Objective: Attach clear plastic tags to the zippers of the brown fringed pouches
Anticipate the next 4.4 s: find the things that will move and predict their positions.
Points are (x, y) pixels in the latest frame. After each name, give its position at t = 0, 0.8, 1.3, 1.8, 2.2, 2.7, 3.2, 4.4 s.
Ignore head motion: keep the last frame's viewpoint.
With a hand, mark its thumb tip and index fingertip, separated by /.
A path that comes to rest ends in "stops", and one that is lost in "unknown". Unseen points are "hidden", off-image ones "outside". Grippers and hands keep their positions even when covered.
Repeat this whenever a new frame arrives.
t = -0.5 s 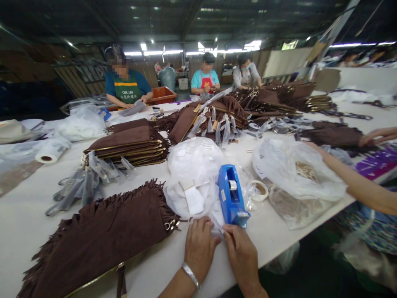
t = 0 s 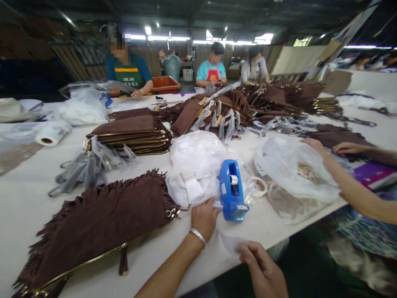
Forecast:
brown fringed pouch: (107, 223) (107, 223) (107, 223) (101, 229) (84, 234) (91, 230) (93, 229) (104, 223)
clear plastic sleeve: (232, 244) (163, 277) outside outside outside outside outside (99, 297)
left hand: (217, 211)/(215, 201) (160, 291)/(156, 294) outside outside outside outside outside (97, 290)/(112, 289)
right hand: (242, 252)/(241, 254) (168, 273)/(176, 272) outside/(116, 289) (84, 282)/(101, 283) (67, 297)/outside (81, 292)/(86, 296) (78, 288)/(88, 286) (116, 249)/(120, 259)

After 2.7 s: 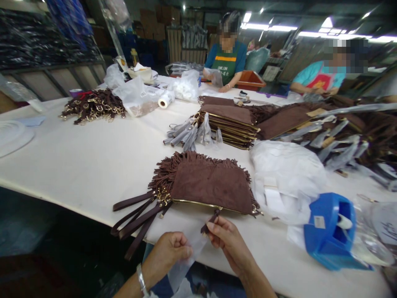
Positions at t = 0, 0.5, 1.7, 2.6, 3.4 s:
clear plastic sleeve: (189, 257) (191, 252) (210, 234) (218, 224) (221, 223)
left hand: (196, 249)/(187, 252) (196, 248)/(190, 252) (212, 229)/(211, 234) (216, 218)/(216, 214) (222, 210)/(220, 210)
right hand: (210, 223)/(208, 228) (211, 221)/(207, 222) (226, 211)/(222, 218) (228, 215)/(224, 221) (228, 215)/(224, 216)

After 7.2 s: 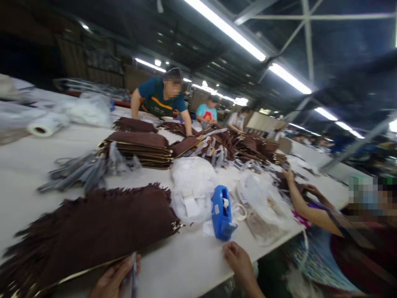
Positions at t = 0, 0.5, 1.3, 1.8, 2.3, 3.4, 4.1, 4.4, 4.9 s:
brown fringed pouch: (112, 228) (120, 224) (120, 223) (119, 224) (120, 223) (130, 222) (125, 224) stops
clear plastic sleeve: (133, 277) (132, 276) (132, 273) (134, 268) (137, 269) (140, 259) (137, 267) (138, 268) (138, 271)
left hand: (141, 253)/(140, 255) (133, 253)/(135, 254) (131, 252)/(136, 251) (130, 248)/(135, 246) (132, 250)/(136, 250) (137, 251)/(138, 252) (135, 250)/(139, 252) (134, 250)/(139, 253) (136, 249)/(136, 255)
right hand: (227, 243)/(228, 253) (142, 252)/(136, 260) (143, 246)/(136, 241) (143, 247)/(134, 244) (145, 245)/(142, 249) (145, 260)/(139, 254) (137, 260)/(137, 254) (138, 260)/(141, 258) (138, 261)/(147, 264)

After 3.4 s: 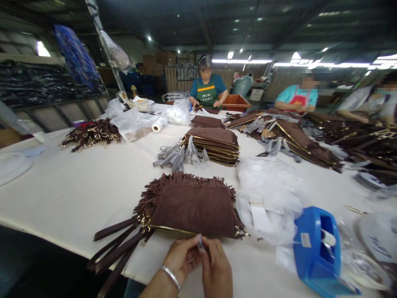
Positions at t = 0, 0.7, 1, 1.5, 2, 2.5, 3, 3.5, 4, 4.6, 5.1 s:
clear plastic sleeve: (201, 247) (200, 254) (201, 255) (201, 258) (200, 250) (199, 249) (202, 260) (195, 253) (200, 252) (200, 247) (201, 253)
left hand: (199, 237)/(199, 238) (198, 236)/(200, 239) (197, 235)/(200, 240) (198, 235)/(198, 240) (200, 237)/(201, 242) (198, 239)/(201, 244) (198, 236)/(200, 244) (191, 235)/(197, 240) (190, 235)/(195, 237) (196, 235)/(198, 238) (201, 238)/(200, 246)
right hand: (205, 250)/(200, 241) (199, 246)/(199, 240) (200, 248)/(202, 246) (200, 248)/(206, 255) (203, 252)/(202, 246) (202, 254)/(197, 250) (211, 252)/(211, 246) (213, 238)/(216, 236) (208, 238)/(207, 242) (198, 247)/(198, 246) (202, 244)/(199, 249)

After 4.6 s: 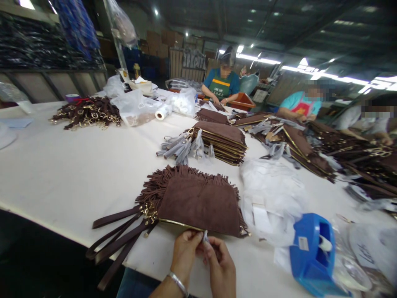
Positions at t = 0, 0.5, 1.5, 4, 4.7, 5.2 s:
clear plastic sleeve: (207, 244) (206, 250) (211, 262) (228, 237) stops
left hand: (205, 232)/(205, 235) (210, 236)/(207, 243) (210, 237)/(214, 236) unknown
right hand: (208, 245)/(206, 243) (212, 242)/(207, 246) (214, 244)/(209, 252) (241, 212)/(243, 215) (285, 264)/(286, 268) (274, 239)/(264, 224)

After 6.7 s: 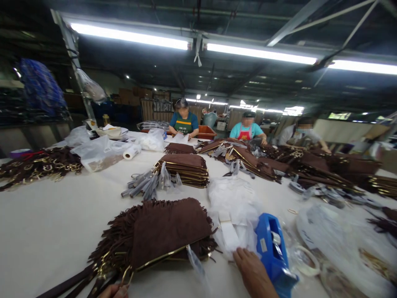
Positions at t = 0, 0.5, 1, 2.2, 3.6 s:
clear plastic sleeve: hidden (236, 264) outside outside outside
right hand: (244, 259)/(235, 258) (246, 265)/(243, 269) (195, 292)/outside outside outside

